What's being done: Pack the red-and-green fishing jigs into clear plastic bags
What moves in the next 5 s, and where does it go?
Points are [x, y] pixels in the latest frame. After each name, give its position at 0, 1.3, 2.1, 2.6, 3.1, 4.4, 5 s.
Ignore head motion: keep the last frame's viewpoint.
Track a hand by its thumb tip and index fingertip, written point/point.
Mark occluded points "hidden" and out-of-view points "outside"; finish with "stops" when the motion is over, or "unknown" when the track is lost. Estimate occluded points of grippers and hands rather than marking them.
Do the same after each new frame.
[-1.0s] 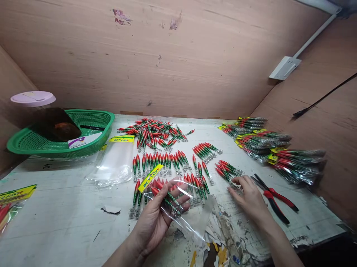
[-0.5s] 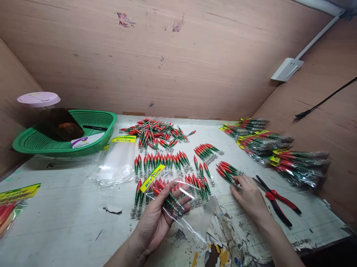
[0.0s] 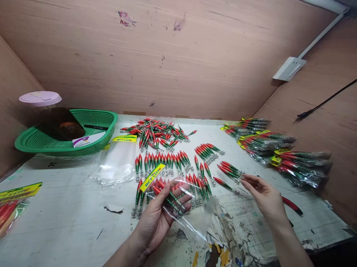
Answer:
red-and-green fishing jig: [229, 174] [177, 192] [173, 194] [174, 192] [171, 193] stops
red-and-green fishing jig: [225, 185] [225, 185] [225, 185] [223, 185] [191, 202] [172, 191] [171, 189]
red-and-green fishing jig: hidden [227, 174] [227, 174] [227, 174] [227, 174] [229, 176] [240, 181]
right hand: [242, 181]/[243, 178] [206, 216]/[201, 211] [238, 188]/[236, 186] [235, 194]/[235, 193] [214, 224]/[212, 215] [242, 183]/[244, 183] [251, 192]/[250, 192]

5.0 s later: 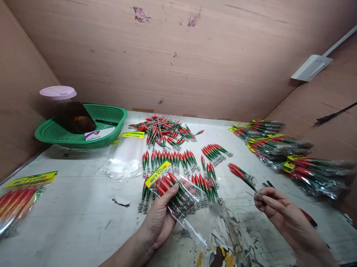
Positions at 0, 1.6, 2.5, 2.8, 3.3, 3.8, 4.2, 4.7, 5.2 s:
clear plastic bag with yellow header: [178, 200] [252, 228] [258, 210] [257, 212] [258, 211] [257, 211] [255, 216] [257, 217] [257, 219]
red-and-green fishing jig: [175, 190] [250, 221] [259, 208] [257, 208] [259, 208] [257, 208] [256, 211] [257, 212] [255, 217]
red-and-green fishing jig: [180, 187] [258, 223] [264, 211] [262, 211] [263, 211] [262, 210] [262, 215] [262, 215] [261, 219]
red-and-green fishing jig: [249, 185] [266, 225] [270, 213] [268, 213] [269, 213] [268, 213] [266, 218] [268, 218] [267, 221]
thin clear adhesive backing strip: hidden hidden hidden hidden hidden [243, 229] outside hidden hidden
left hand: [179, 186]/[181, 180] [257, 225]/[259, 226] [252, 232]/[245, 235] [242, 227]/[247, 232] [252, 230]/[244, 236] [250, 229]/[245, 235] [242, 226]/[245, 233] [234, 227]/[245, 227] [239, 249]/[253, 257]

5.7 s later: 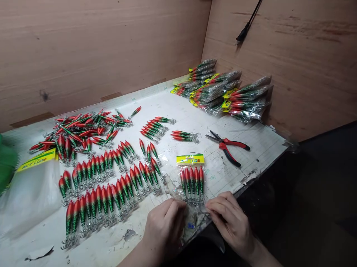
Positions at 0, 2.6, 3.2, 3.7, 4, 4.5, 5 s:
clear plastic bag with yellow header: [192, 182] [183, 80] [181, 86] stops
clear plastic bag with yellow header: [32, 193] [32, 193] [19, 197] [27, 202] [76, 188] [77, 185] [86, 203]
red-and-green fishing jig: [183, 139] [183, 139] [183, 139] [183, 139] [173, 144] [108, 188] [92, 207]
left hand: [182, 213]/[187, 216] [24, 194]/[15, 191] outside [22, 206]/[6, 195] [64, 187]/[53, 187] [80, 190]/[87, 188] [83, 201]/[102, 189]
right hand: [213, 209]/[207, 210] [163, 85]/[168, 83] [174, 163]/[178, 157] [185, 142]/[185, 143] [170, 149]/[173, 150] [113, 196]/[105, 190] [111, 218]/[103, 211]

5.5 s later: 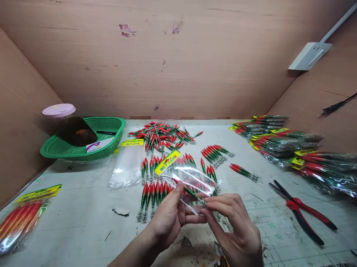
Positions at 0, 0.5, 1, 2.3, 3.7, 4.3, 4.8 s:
clear plastic bag with yellow header: [187, 182] [188, 180] [187, 185] [186, 198] [186, 198] [187, 198] [185, 195]
red-and-green fishing jig: [189, 191] [189, 188] [190, 187] [179, 195] [183, 198] [182, 197] [179, 196]
red-and-green fishing jig: [242, 172] [242, 172] [242, 172] [240, 175] [188, 195] [186, 193] [183, 192]
red-and-green fishing jig: [244, 170] [244, 170] [244, 170] [244, 170] [244, 170] [241, 182] [212, 203]
left hand: [182, 181]/[195, 183] [184, 182]/[195, 180] [189, 185]/[201, 186] [180, 181]/[193, 181] [189, 187]/[197, 185] stops
right hand: [211, 211]/[207, 209] [213, 213]/[204, 210] [213, 206]/[208, 202] [250, 183]/[252, 182] [230, 204]/[228, 193] [257, 193]/[251, 189] [238, 232]/[235, 212]

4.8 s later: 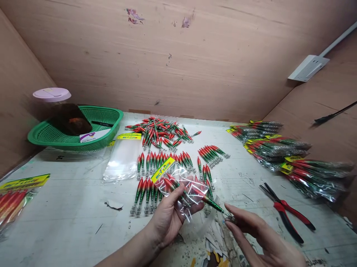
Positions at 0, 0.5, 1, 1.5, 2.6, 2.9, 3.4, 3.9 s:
red-and-green fishing jig: [176, 192] [177, 194] [182, 197] [175, 195] [175, 195] [178, 194] [178, 198] [175, 198]
red-and-green fishing jig: [180, 188] [182, 190] [187, 193] [180, 191] [180, 191] [183, 190] [183, 194] [181, 195]
red-and-green fishing jig: [209, 201] [193, 195] [192, 189] [185, 187] [184, 187] [188, 186] [188, 190] [186, 191]
red-and-green fishing jig: [209, 175] [209, 175] [209, 175] [209, 176] [202, 188] [199, 193] [195, 190] [189, 189]
red-and-green fishing jig: [205, 175] [205, 175] [205, 175] [205, 175] [205, 175] [205, 175] [205, 175] [264, 216]
left hand: [185, 184]/[191, 180] [185, 184]/[193, 182] [190, 188]/[198, 187] [185, 184]/[191, 182] [185, 185]/[191, 183] [189, 189]/[197, 189] [193, 192]/[200, 191] [188, 191]/[191, 182]
right hand: [232, 229]/[230, 210] [216, 222]/[210, 213] [220, 209]/[219, 213] [215, 189]/[212, 188] unknown

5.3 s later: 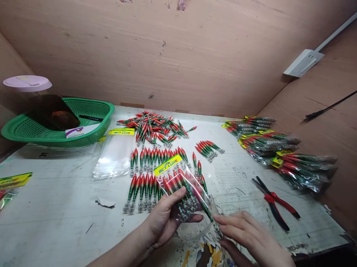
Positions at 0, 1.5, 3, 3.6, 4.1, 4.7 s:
red-and-green fishing jig: [208, 211] [195, 187] [196, 187] stops
left hand: [186, 187]/[193, 183] [192, 193]/[200, 192] [194, 195]/[195, 187] [194, 193]/[200, 194] [192, 192]/[198, 189] [188, 189]/[197, 192]
right hand: [227, 241]/[217, 230] [216, 217]/[217, 220] [211, 215]/[212, 208] [215, 212]/[214, 202] [211, 213]/[212, 204] [212, 209]/[214, 205]

